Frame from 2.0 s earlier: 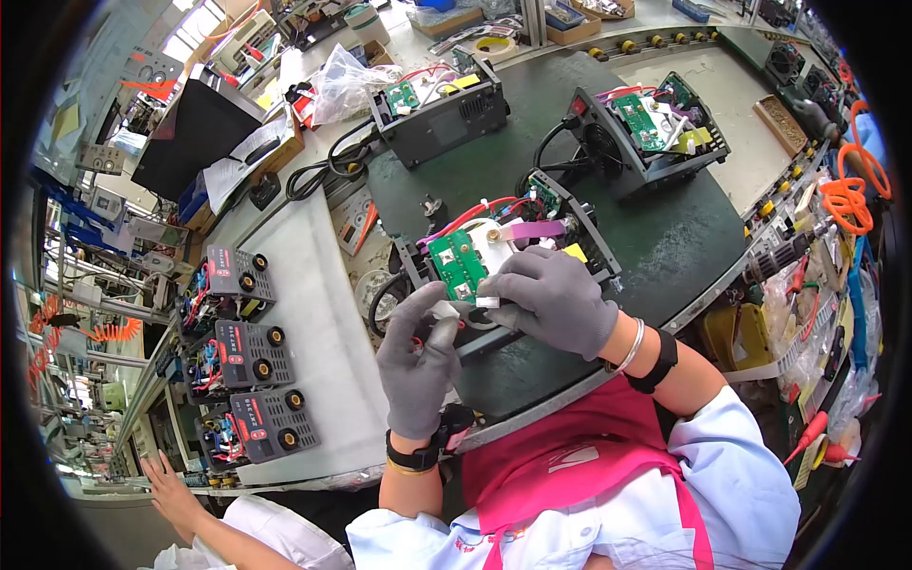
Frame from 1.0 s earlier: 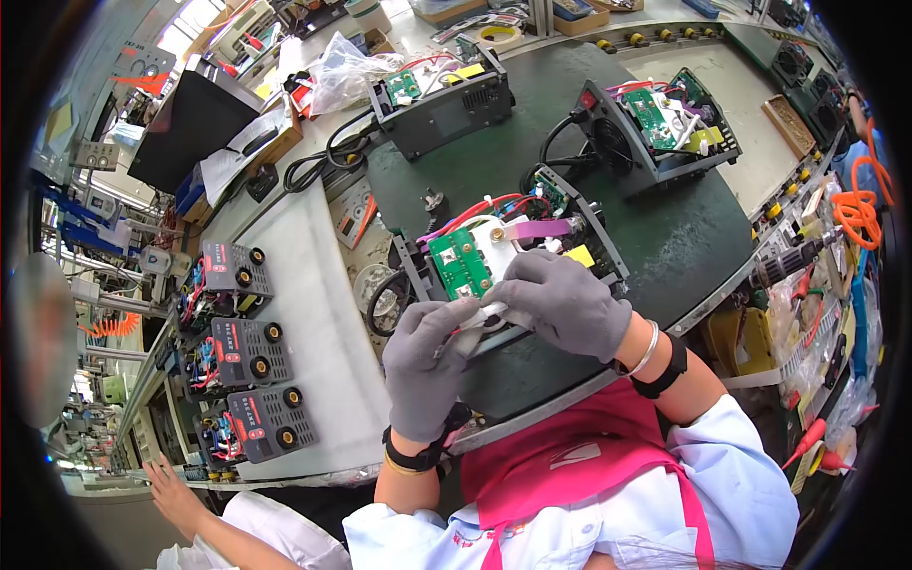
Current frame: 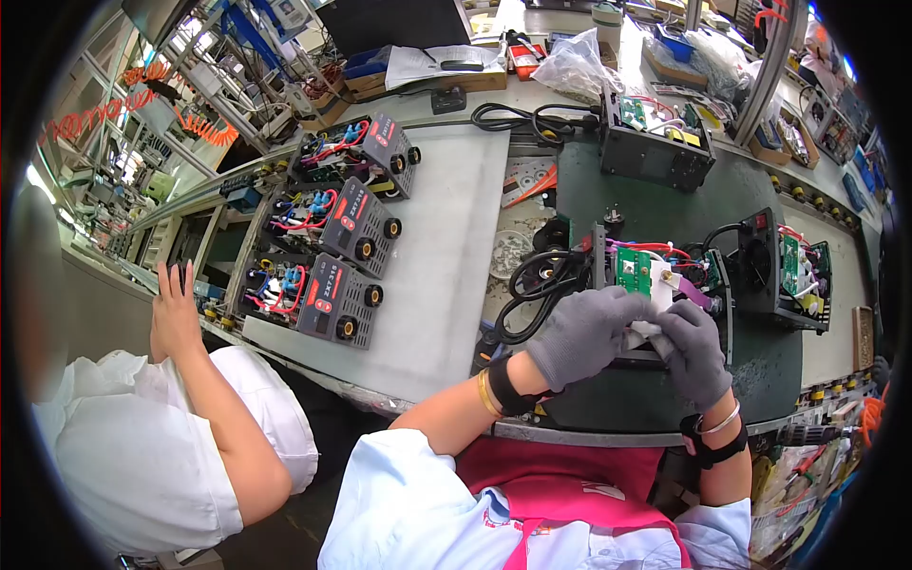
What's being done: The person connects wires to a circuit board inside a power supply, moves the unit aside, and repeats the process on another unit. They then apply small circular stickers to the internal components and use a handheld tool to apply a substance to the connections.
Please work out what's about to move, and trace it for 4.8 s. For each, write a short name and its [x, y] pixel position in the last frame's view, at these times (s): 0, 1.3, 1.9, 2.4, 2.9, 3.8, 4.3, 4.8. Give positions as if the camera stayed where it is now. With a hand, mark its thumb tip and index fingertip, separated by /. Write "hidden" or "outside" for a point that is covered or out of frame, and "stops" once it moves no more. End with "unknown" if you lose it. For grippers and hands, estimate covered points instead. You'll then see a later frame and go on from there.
open black power supply unit with green circuit board: [658, 296] [660, 307] [665, 295] [667, 296] [663, 295] [673, 246] stops
open black power supply unit with green circuit board: [785, 275] [785, 275] [787, 271] [786, 303] [765, 401] [766, 355] [769, 352] [783, 378]
left hand: [634, 331]/[645, 314] [627, 370]/[639, 344] [628, 358]/[622, 328] [630, 357]/[621, 325] [616, 353]/[624, 318] [658, 271]/[657, 239] [716, 362]/[721, 359] [777, 367]/[781, 356]
right hand: [653, 340]/[654, 321] [782, 331]/[789, 318] [795, 320]/[808, 303] [775, 336]/[782, 342] [759, 423]/[758, 430] [768, 371]/[767, 396] [782, 380]/[787, 368] [782, 395]/[787, 384]

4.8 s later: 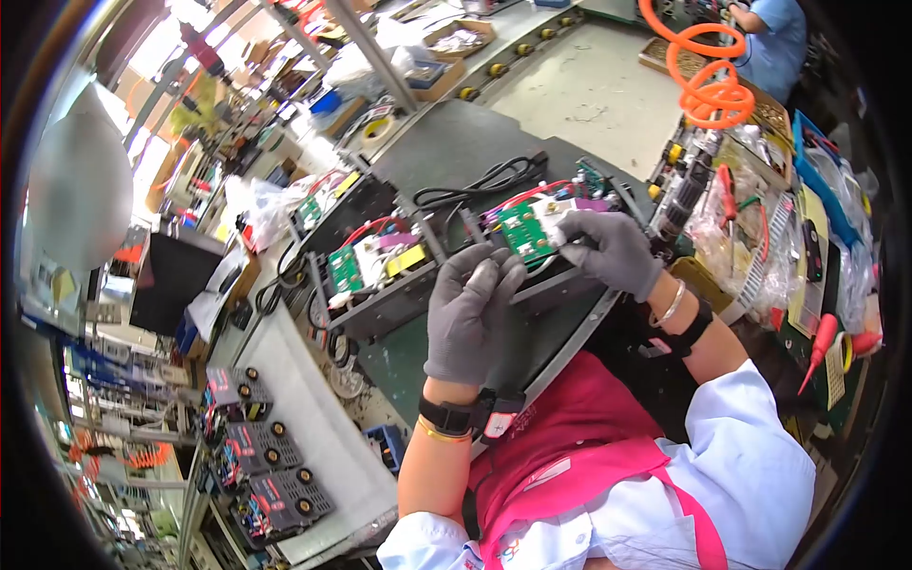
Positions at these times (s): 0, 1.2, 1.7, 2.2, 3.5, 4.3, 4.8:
open black power supply unit with green circuit board: [549, 239] [561, 224] [558, 227] [555, 231] [523, 231] [524, 233] [514, 238]
left hand: [491, 267]/[492, 250] [522, 234]/[532, 240] [521, 231]/[530, 243] [527, 234]/[534, 246] [524, 239]/[531, 242] [540, 248]/[534, 240] [541, 253]/[542, 245]
right hand: [565, 250]/[560, 236] [555, 258]/[555, 241] [554, 260]/[553, 243] [554, 262]/[553, 249] [562, 259]/[567, 249] [559, 262]/[557, 252] [548, 272]/[547, 263]

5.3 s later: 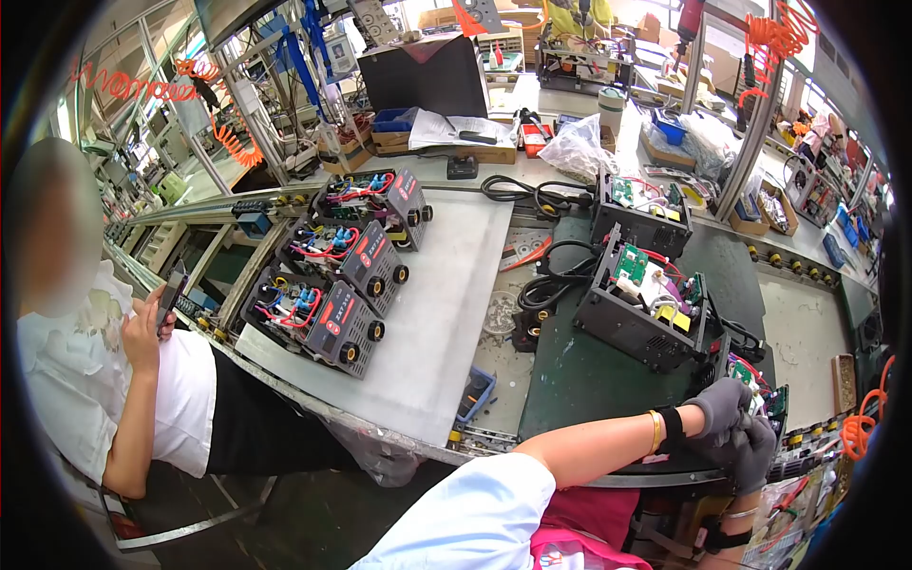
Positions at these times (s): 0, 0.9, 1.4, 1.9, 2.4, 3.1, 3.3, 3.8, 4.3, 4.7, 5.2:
open black power supply unit with green circuit board: [644, 302] [644, 302] [647, 313] [598, 439] stops
open black power supply unit with green circuit board: [744, 389] [743, 409] [752, 377] stops
open black power supply unit with green circuit board: [643, 211] [643, 211] [643, 211] [643, 211] [643, 219] [641, 305] [643, 309] [646, 311] stops
left hand: [741, 417]/[743, 417] [685, 342]/[679, 335] [624, 346]/[625, 331] [557, 497]/[552, 478] [567, 481]/[570, 467] [574, 282]/[582, 275] [591, 278]/[599, 284] [602, 273]/[607, 280] [623, 282]/[624, 293] stops
right hand: [735, 432]/[738, 427] [740, 422]/[763, 400] [766, 374]/[773, 368] [770, 350]/[781, 323] [654, 233]/[656, 209] [634, 329]/[648, 317] [615, 329]/[625, 307] [625, 311]/[627, 295] [632, 320]/[636, 286] stops

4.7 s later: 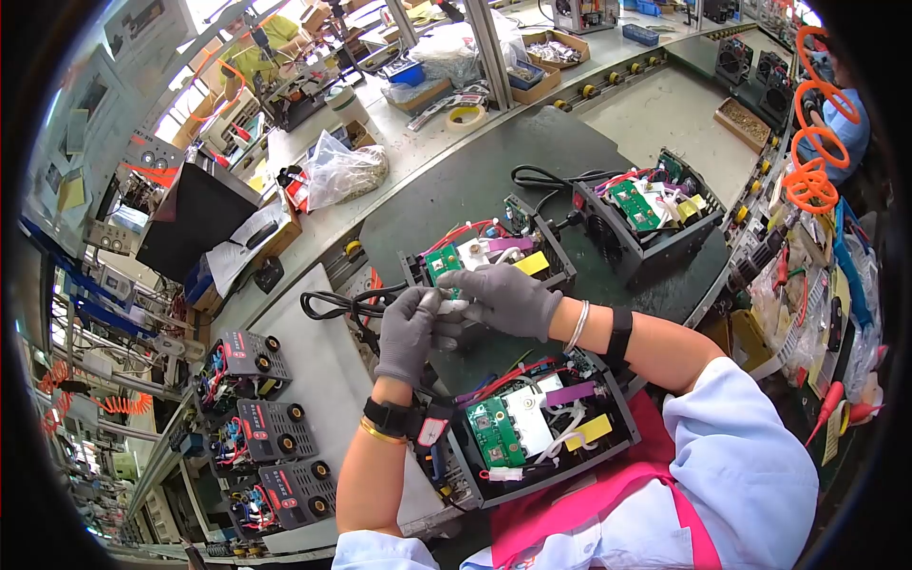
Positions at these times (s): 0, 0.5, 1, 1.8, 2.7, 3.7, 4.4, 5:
left hand: [434, 289]/[447, 296] [435, 288]/[446, 297] [444, 287]/[453, 297] [496, 456]/[488, 429] [556, 480]/[543, 465] [556, 476]/[557, 423] [568, 470]/[535, 442] [568, 471]/[545, 453]
right hand: [464, 304]/[443, 283] [469, 305]/[443, 280] [458, 306]/[444, 280] [565, 374]/[542, 349] [561, 482]/[564, 472] [584, 470]/[570, 455] [572, 449]/[554, 427] [573, 453]/[558, 433]

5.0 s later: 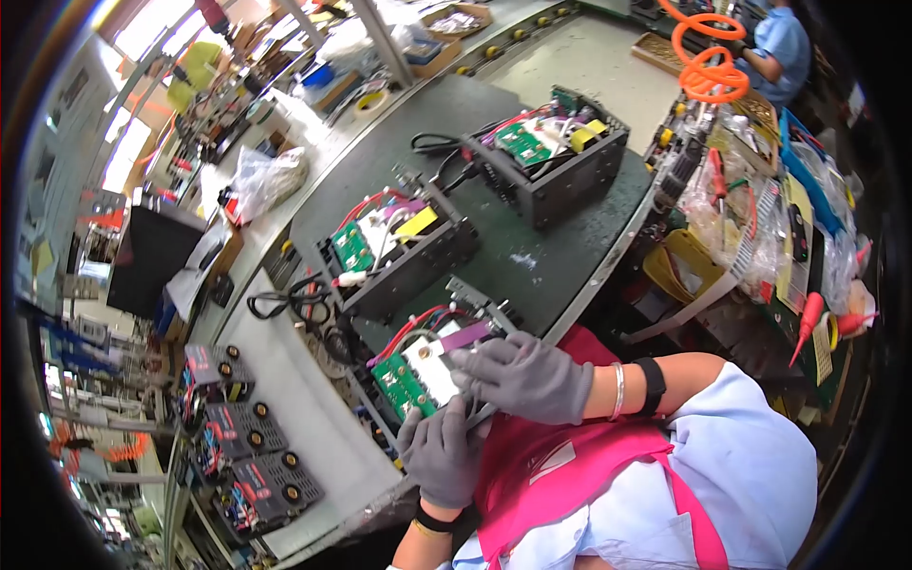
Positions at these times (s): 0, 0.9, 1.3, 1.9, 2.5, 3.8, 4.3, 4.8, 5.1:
left hand: [492, 419]/[457, 401] [369, 299]/[370, 284] [381, 294]/[376, 268] [403, 285]/[399, 266] [382, 286]/[363, 250] [360, 268]/[347, 244] [525, 222]/[533, 174] [560, 178]/[554, 163] [560, 181]/[556, 170]
right hand: [487, 399]/[466, 380] [396, 241]/[381, 229] [407, 242]/[393, 240] [408, 268]/[387, 234] [417, 266]/[407, 252] [415, 254]/[375, 212] [580, 143]/[573, 120] [581, 123]/[570, 111] [575, 129]/[574, 112]

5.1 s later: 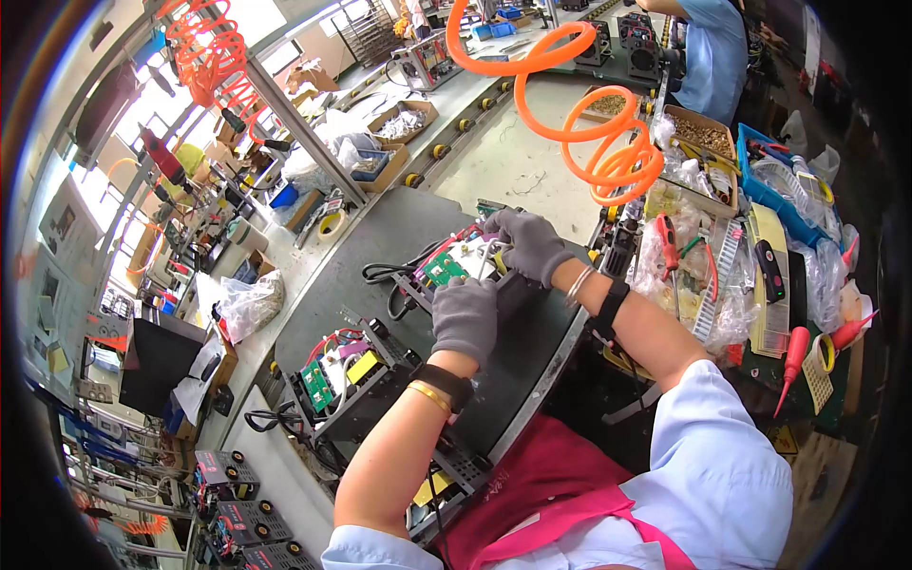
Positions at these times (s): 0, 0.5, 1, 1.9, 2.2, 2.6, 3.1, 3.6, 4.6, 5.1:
left hand: [484, 310]/[480, 298] [485, 308]/[480, 293] [483, 307]/[482, 294] [501, 299]/[495, 278] [499, 303]/[497, 288] [500, 299]/[470, 260] [505, 294]/[483, 261] [499, 295]/[483, 253] [312, 545]/[295, 523] outside
right hand: [496, 249]/[493, 232] [501, 253]/[502, 235] [508, 258]/[498, 244] [520, 283]/[505, 252] [518, 288]/[509, 272] [518, 284]/[493, 246] [526, 289]/[488, 253] [523, 294]/[488, 256] [516, 294]/[497, 269] [371, 317]/[358, 309]

